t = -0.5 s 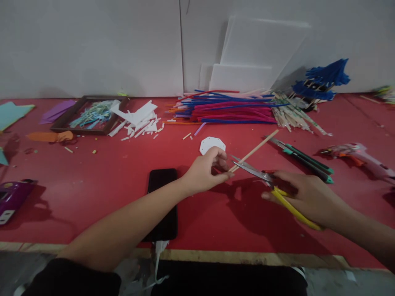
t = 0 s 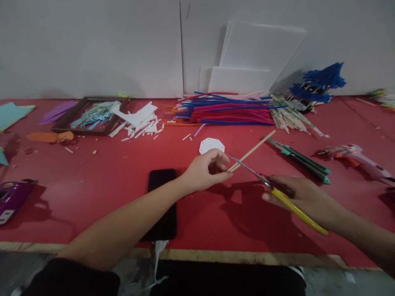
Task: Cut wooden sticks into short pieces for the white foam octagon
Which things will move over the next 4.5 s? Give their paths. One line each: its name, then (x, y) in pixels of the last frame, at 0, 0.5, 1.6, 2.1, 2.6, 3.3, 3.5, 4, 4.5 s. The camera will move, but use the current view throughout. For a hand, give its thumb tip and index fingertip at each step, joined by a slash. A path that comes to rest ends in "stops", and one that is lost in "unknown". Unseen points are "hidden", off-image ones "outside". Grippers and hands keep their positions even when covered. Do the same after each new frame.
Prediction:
red and yellow handled scissors: hidden hidden (269, 180) (266, 182) (267, 176) (269, 168) stops
long wooden stick: (251, 151) (257, 155) (253, 152) (242, 158) (236, 157) (237, 165) (236, 163) (235, 171) (234, 165)
left hand: (232, 177)/(225, 166) (234, 177)/(227, 173) (235, 179)/(233, 171) (227, 179)/(229, 175) (226, 178)/(225, 178) (223, 179)/(223, 179) (222, 180)/(223, 172) (222, 181)/(222, 173) (225, 181)/(226, 166)

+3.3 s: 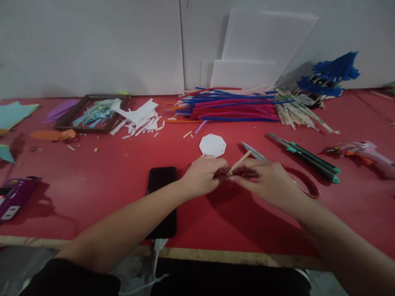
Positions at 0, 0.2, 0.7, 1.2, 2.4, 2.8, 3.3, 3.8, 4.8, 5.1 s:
red and yellow handled scissors: (270, 164) (270, 164) (270, 164) (270, 164) (284, 175) (293, 187) (281, 186) (281, 186) (278, 186) (287, 190)
long wooden stick: (239, 163) (238, 160) (236, 169) (236, 162) (242, 166) (240, 163) (241, 163) (240, 163) (249, 145) (259, 152)
short wooden stick piece: hidden hidden hidden hidden hidden hidden hidden hidden (230, 164) (219, 168)
left hand: (224, 177)/(224, 177) (223, 177)/(224, 170) (223, 179)/(223, 171) (226, 179)/(228, 164) (230, 180)/(223, 168) (226, 179)/(223, 168) (226, 178)/(224, 169) (225, 178)/(224, 169) (228, 171)/(228, 162) (227, 177)/(233, 169)
right hand: (232, 175)/(227, 175) (230, 173)/(225, 173) (230, 174)/(224, 177) (229, 173)/(225, 174) (285, 183)/(293, 184) (288, 199)/(298, 184) (279, 192)/(288, 183) (280, 195)/(289, 185) (268, 192)/(285, 196) (276, 195)/(294, 199)

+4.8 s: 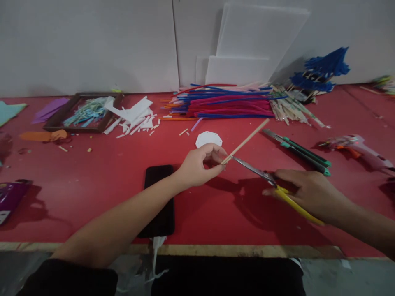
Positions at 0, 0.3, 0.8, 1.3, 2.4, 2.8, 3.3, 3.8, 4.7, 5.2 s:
red and yellow handled scissors: (273, 182) (281, 185) (286, 162) (257, 165) (244, 168) (242, 171) (240, 165) (242, 173) (245, 175) (245, 176)
long wooden stick: (244, 142) (254, 148) (272, 119) (238, 135) (245, 151) (245, 152) (244, 144) (251, 157) (257, 157) (255, 155)
short wooden stick piece: (226, 161) (216, 166) stops
left hand: (225, 168)/(224, 160) (223, 174)/(229, 166) (209, 170)/(217, 162) (213, 148)/(210, 150) (221, 172)/(222, 169) (225, 171)/(223, 173) (222, 165)/(221, 164) (222, 174)/(225, 174) (225, 171)/(229, 175) (218, 174)/(226, 177)
right hand: (263, 187)/(279, 190) (271, 190)/(288, 193) (276, 169)/(300, 175) (253, 169)/(262, 166) (238, 174)/(244, 167) (234, 175)/(248, 174) (231, 173)/(250, 173) (234, 176)/(245, 175) (241, 176)/(247, 177) (244, 179)/(249, 178)

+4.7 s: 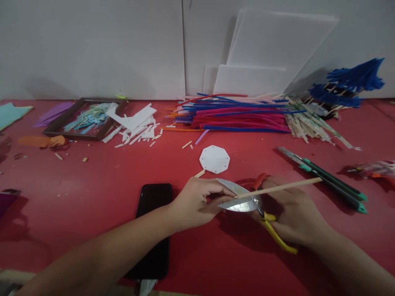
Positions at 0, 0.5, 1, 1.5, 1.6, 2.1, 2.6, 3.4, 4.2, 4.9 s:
red and yellow handled scissors: (258, 204) (257, 203) (256, 201) (257, 201) (257, 203) (255, 199) (255, 199) (255, 194) (258, 201) (257, 200)
long wooden stick: (276, 188) (273, 184) (274, 186) (272, 183) (273, 184) (274, 182) (273, 181) (271, 169) (283, 186) (281, 187)
left hand: (234, 200)/(239, 205) (225, 202)/(236, 207) (229, 201)/(237, 207) (232, 202)/(239, 209) (230, 203)/(238, 210) (219, 196)/(236, 202) (214, 198)/(227, 213) (225, 186)/(232, 185) (220, 191)/(235, 197) (221, 190)/(234, 198)
right hand: (253, 204)/(259, 205) (255, 206)/(261, 205) (250, 204)/(256, 199) (250, 205)/(259, 204) (252, 205)/(261, 205) (244, 201)/(258, 199) (243, 203)/(261, 202) (241, 202)/(261, 202) (245, 205)/(257, 199) (242, 207)/(254, 196)

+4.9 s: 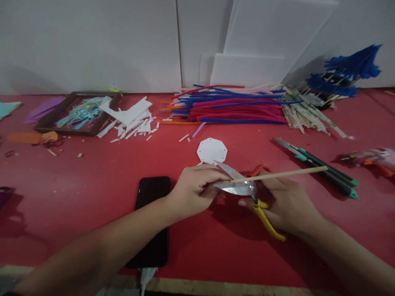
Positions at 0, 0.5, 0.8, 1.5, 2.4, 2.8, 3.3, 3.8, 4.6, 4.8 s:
red and yellow handled scissors: (253, 190) (253, 190) (261, 183) (259, 182) (268, 184) (253, 177) (261, 172) (263, 166) (267, 157) (267, 157)
long wooden stick: (276, 175) (276, 172) (280, 160) (272, 161) (320, 158) (264, 154) (220, 112) (246, 140) (243, 182) (244, 182)
left hand: (218, 181)/(231, 188) (217, 183)/(231, 190) (201, 160)/(205, 160) (165, 183)/(171, 165) (233, 175)/(247, 183) (222, 172)/(231, 171) (214, 148)/(216, 155) (224, 161)/(224, 166) (222, 184)/(227, 185) (224, 186)/(226, 188)
right hand: (239, 197)/(250, 187) (242, 194)/(260, 195) (244, 190)/(269, 191) (243, 192)/(269, 191) (250, 192)/(260, 182) (243, 190)/(252, 167) (253, 180)/(263, 171) unknown

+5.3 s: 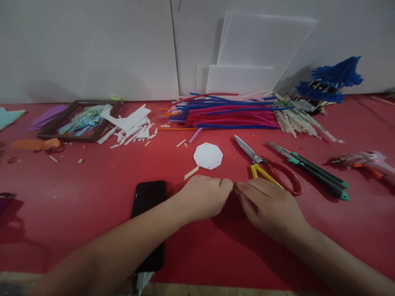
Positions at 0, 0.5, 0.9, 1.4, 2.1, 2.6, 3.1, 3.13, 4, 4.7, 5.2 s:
long wooden stick: (236, 187) (236, 188) (236, 185) (236, 187) (240, 187) (258, 190) (253, 183) (250, 184) (241, 193) (243, 187) (241, 187)
short wooden stick piece: hidden hidden hidden hidden hidden (219, 172) (232, 187) (233, 189) (235, 191) (232, 185) (235, 195)
left hand: (220, 192)/(220, 193) (218, 192)/(219, 192) (218, 190)/(219, 189) (216, 188)/(221, 190) (223, 188)/(226, 191) (228, 162)/(230, 170) (239, 187)/(240, 183) (240, 189)/(239, 185) (244, 188)/(237, 187) (236, 186)/(234, 189) (238, 195)/(236, 194)
right hand: (242, 190)/(234, 189) (242, 191)/(233, 189) (242, 188)/(234, 187) (241, 188)/(236, 189) (243, 188)/(236, 187) (251, 181)/(240, 172) (236, 193)/(236, 197) (235, 194)/(235, 198) (232, 197)/(229, 201) (238, 190)/(237, 197) (231, 193)/(232, 199)

